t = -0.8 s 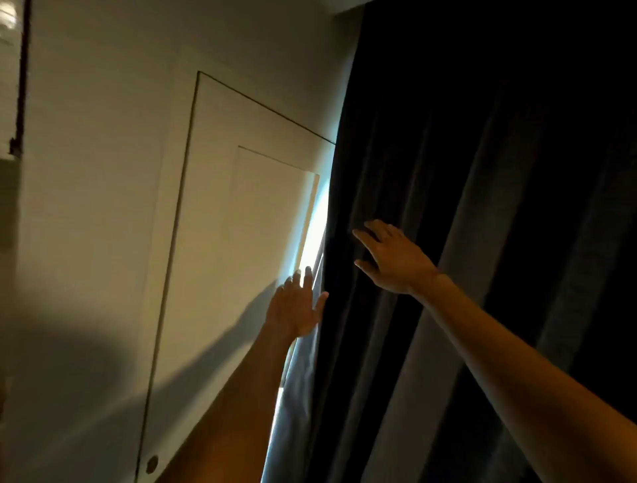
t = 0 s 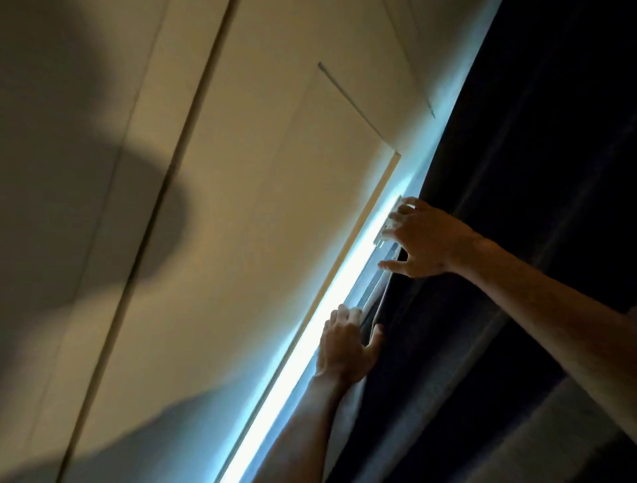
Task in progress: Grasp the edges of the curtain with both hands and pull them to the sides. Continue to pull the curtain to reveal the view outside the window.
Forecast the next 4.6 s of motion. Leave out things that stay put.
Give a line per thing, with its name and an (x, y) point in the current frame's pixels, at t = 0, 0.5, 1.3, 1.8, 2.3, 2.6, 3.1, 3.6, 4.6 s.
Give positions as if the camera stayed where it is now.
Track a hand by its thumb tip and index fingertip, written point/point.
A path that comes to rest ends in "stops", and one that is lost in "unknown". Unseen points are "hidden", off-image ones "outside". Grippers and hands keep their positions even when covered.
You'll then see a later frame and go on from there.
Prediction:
dark grey curtain: (518, 319) (512, 301) (515, 316) (556, 356) outside outside outside hidden hidden
left hand: (379, 325)/(364, 318) (361, 321)/(356, 319) (362, 285)/(358, 325) (411, 320)/(399, 332) (502, 387)/(487, 398) (615, 467)/(574, 457) outside outside unknown
right hand: (377, 264)/(380, 229) (392, 227)/(430, 210) (396, 203)/(433, 211) (452, 225)/(488, 235) (562, 268)/(601, 288) outside outside unknown

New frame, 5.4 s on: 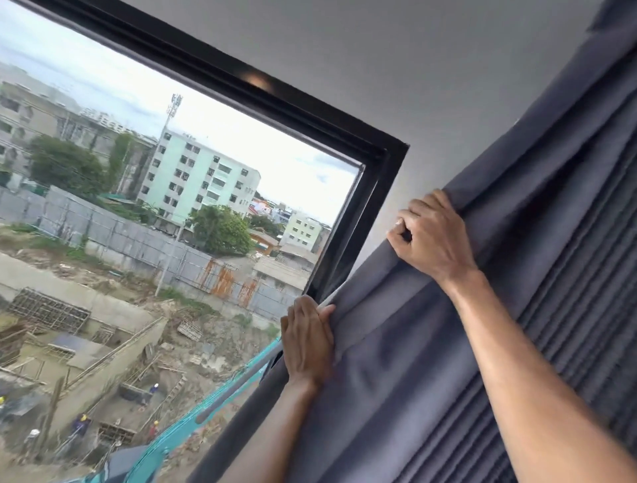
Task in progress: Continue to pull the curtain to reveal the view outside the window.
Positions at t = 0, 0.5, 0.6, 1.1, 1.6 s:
dark grey curtain: (513, 299) (511, 308) (505, 316) (476, 329) (387, 376)
left hand: (324, 303)/(319, 316) (326, 314)/(322, 325) (321, 317)/(317, 330) (316, 333)/(307, 339) (158, 311)/(159, 272)
right hand: (406, 217)/(411, 227) (407, 222)/(413, 233) (401, 223)/(407, 236) (370, 230)/(379, 238) (257, 280)/(289, 237)

